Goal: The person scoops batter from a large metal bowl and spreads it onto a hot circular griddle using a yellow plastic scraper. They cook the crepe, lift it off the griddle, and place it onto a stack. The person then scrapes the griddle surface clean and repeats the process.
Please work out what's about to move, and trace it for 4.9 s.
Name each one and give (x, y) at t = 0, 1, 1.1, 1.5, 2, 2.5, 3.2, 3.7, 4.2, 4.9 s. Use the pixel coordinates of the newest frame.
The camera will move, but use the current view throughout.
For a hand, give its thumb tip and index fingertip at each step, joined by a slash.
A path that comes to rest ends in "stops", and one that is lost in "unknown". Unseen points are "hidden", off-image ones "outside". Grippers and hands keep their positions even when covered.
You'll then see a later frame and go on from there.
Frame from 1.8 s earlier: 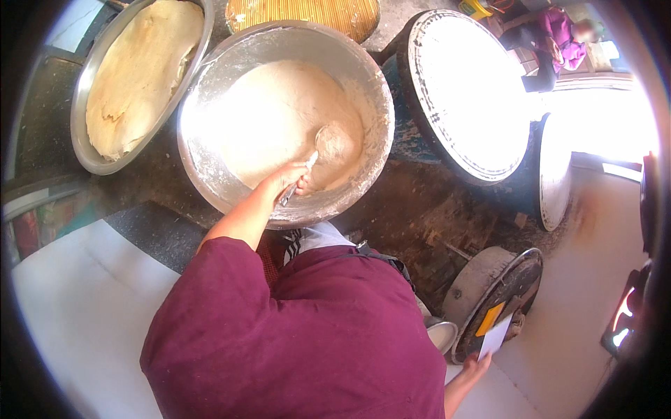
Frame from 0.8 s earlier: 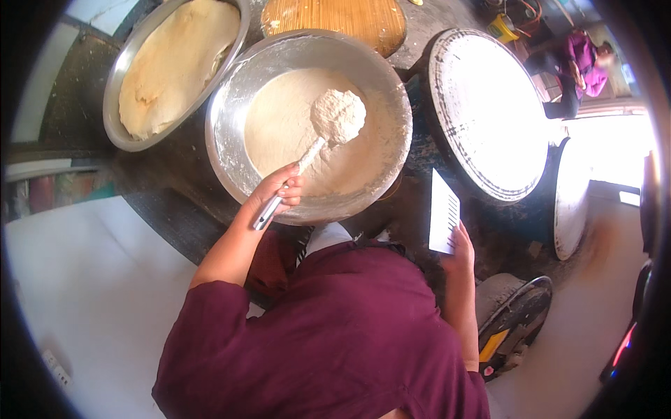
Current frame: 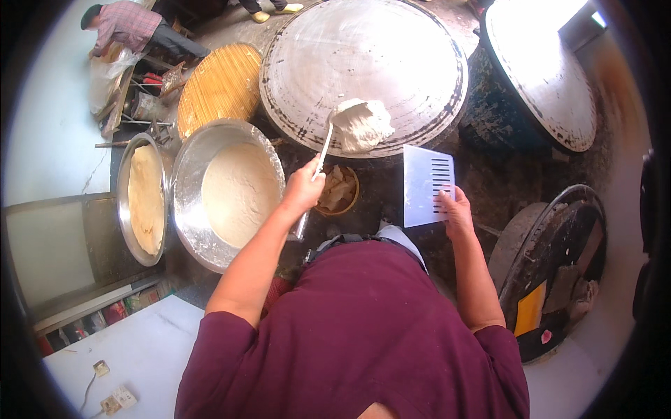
metal ladle: (326, 147) (245, 244) (251, 245) (254, 240) (256, 198) (251, 202) stops
white slotted plastic scraper: (428, 185) (381, 128) (395, 111) (374, 132) (374, 152) (423, 101) (413, 134) (441, 103) (438, 53) (422, 31)
left hand: (321, 173)/(321, 157) (250, 261)/(252, 262) (252, 258)/(256, 259) (253, 260)/(253, 255) (252, 211)/(255, 203) (245, 214)/(248, 209) (237, 215)/(240, 211) (234, 217)/(234, 212) (234, 216)/(234, 212) (236, 221)/(237, 218)
right hand: (440, 193)/(440, 188) (393, 106)/(393, 104) (407, 106)/(409, 102) (383, 120)/(383, 121) (388, 133)/(391, 131) (429, 91)/(428, 91) (432, 127)/(432, 125) (447, 86)/(448, 87) (450, 50)/(454, 53) (437, 30)/(440, 31)

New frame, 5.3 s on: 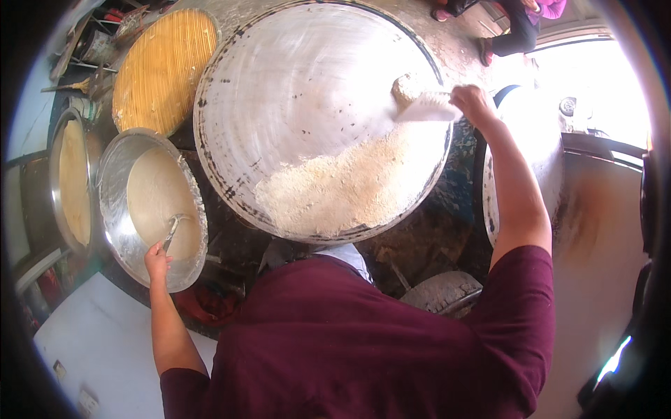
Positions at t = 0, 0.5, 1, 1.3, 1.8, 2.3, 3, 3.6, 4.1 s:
white slotted plastic scraper: (429, 108) (414, 62) (421, 47) (459, 82) (430, 44) (355, 22) (357, 11) (320, 10) (252, 65)
left hand: (160, 249)/(161, 242) (153, 238)/(154, 235) (152, 238)/(152, 233) (152, 239)/(152, 234) stops
right hand: (453, 101)/(455, 100) (437, 78)/(439, 76) (423, 48)/(421, 52) (460, 75)/(462, 80) (433, 49)/(433, 49) (368, 26)/(369, 27) (363, 12)/(366, 11) (329, 13)/(332, 14) (274, 63)/(275, 66)

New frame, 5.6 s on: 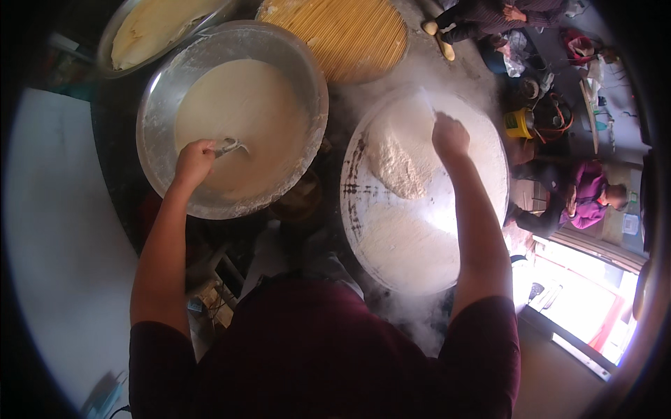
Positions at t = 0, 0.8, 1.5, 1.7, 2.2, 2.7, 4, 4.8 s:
white slotted plastic scraper: (429, 107) (376, 177) (420, 172) (456, 178) (380, 147) (467, 209) (483, 241) (461, 259)
right hand: (438, 124)/(434, 120) (412, 184)/(402, 179) (432, 174)/(431, 172) (464, 182)/(465, 182) (393, 149)/(394, 147) (477, 206)/(475, 203) (490, 245)/(494, 241) (473, 259)/(471, 259)

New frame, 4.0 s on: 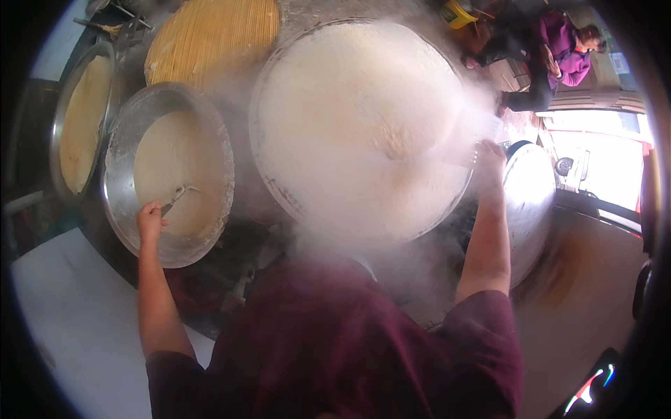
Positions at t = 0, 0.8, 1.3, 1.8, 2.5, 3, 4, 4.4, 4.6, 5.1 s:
metal ladle: (176, 196) (177, 196) (177, 197) (176, 198) (178, 202) (179, 206) (184, 211) (172, 219) (176, 216) (178, 214)
white slotted plastic scraper: (467, 147) (447, 178) (435, 178) (371, 168) (343, 175) (288, 163) (340, 219) (226, 173) (257, 159) (256, 145)
left hand: (156, 208)/(157, 202) (159, 201)/(159, 196) (159, 200)/(161, 196) (161, 198)/(163, 194) (164, 205)/(166, 196) (171, 214)/(174, 205) (170, 218)/(175, 208) (159, 228)/(165, 222) (167, 224)/(173, 217) (166, 228)/(171, 222)
right hand: (476, 147)/(479, 140) (460, 173)/(459, 173) (452, 182)/(450, 176) (392, 177)/(391, 172) (366, 192)/(366, 187) (306, 182)/(307, 182) (350, 209)/(355, 200) (235, 178)/(240, 174) (263, 164)/(267, 155) (273, 167)/(265, 154)

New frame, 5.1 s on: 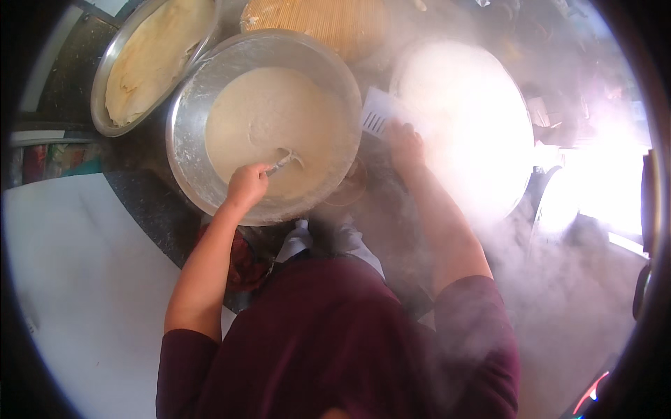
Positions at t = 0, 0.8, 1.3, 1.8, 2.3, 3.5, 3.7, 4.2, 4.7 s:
metal ladle: (282, 162) (282, 155) (275, 161) (275, 154) (260, 181) (250, 143) (276, 138) (278, 122) (255, 116)
white slotted plastic scraper: (384, 115) (416, 222) (428, 284) (415, 306) (434, 296) (467, 224) (467, 229) (459, 212) (453, 198)
left hand: (262, 175)/(268, 171) (264, 156)/(265, 156) (257, 160)/(265, 154) (256, 159)/(257, 157) (252, 199)/(251, 195) (258, 157)/(262, 158) (282, 154)/(285, 160) (272, 138)/(275, 137) (245, 146)/(256, 137)
right hand: (396, 139)/(391, 126) (417, 150)/(414, 142) (423, 296)/(427, 290) (415, 321)/(415, 316) (438, 310)/(438, 305) (484, 236)/(480, 234) (482, 241)/(479, 237) (475, 227)/(471, 222) (471, 215)/(468, 209)

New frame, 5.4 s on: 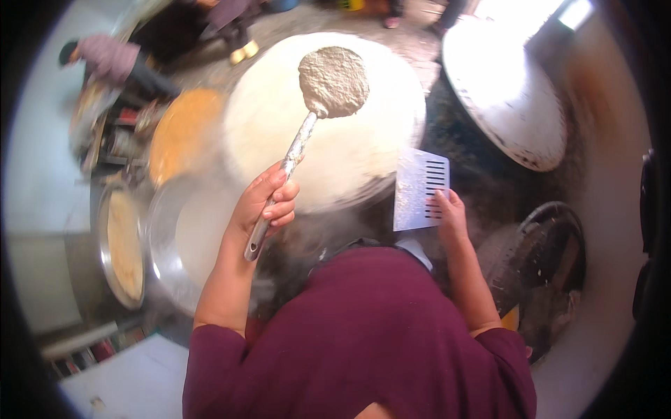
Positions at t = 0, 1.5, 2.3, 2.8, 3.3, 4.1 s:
metal ladle: (309, 124) (512, 99) (248, 257) hidden hidden hidden
white slotted plastic scraper: (421, 190) (547, 155) (526, 134) (517, 131) (529, 139) (525, 158)
left hand: (282, 173)/(298, 162) (503, 124)/(505, 121) (254, 267)/(255, 267) (244, 263)/(239, 262) (243, 247)/(237, 244) (425, 174)/(420, 169)
right hand: (439, 192)/(435, 191) (551, 165)/(551, 162) (531, 138)/(532, 136) (521, 135)/(521, 133) (534, 145)/(534, 142) (536, 161)/(534, 160)

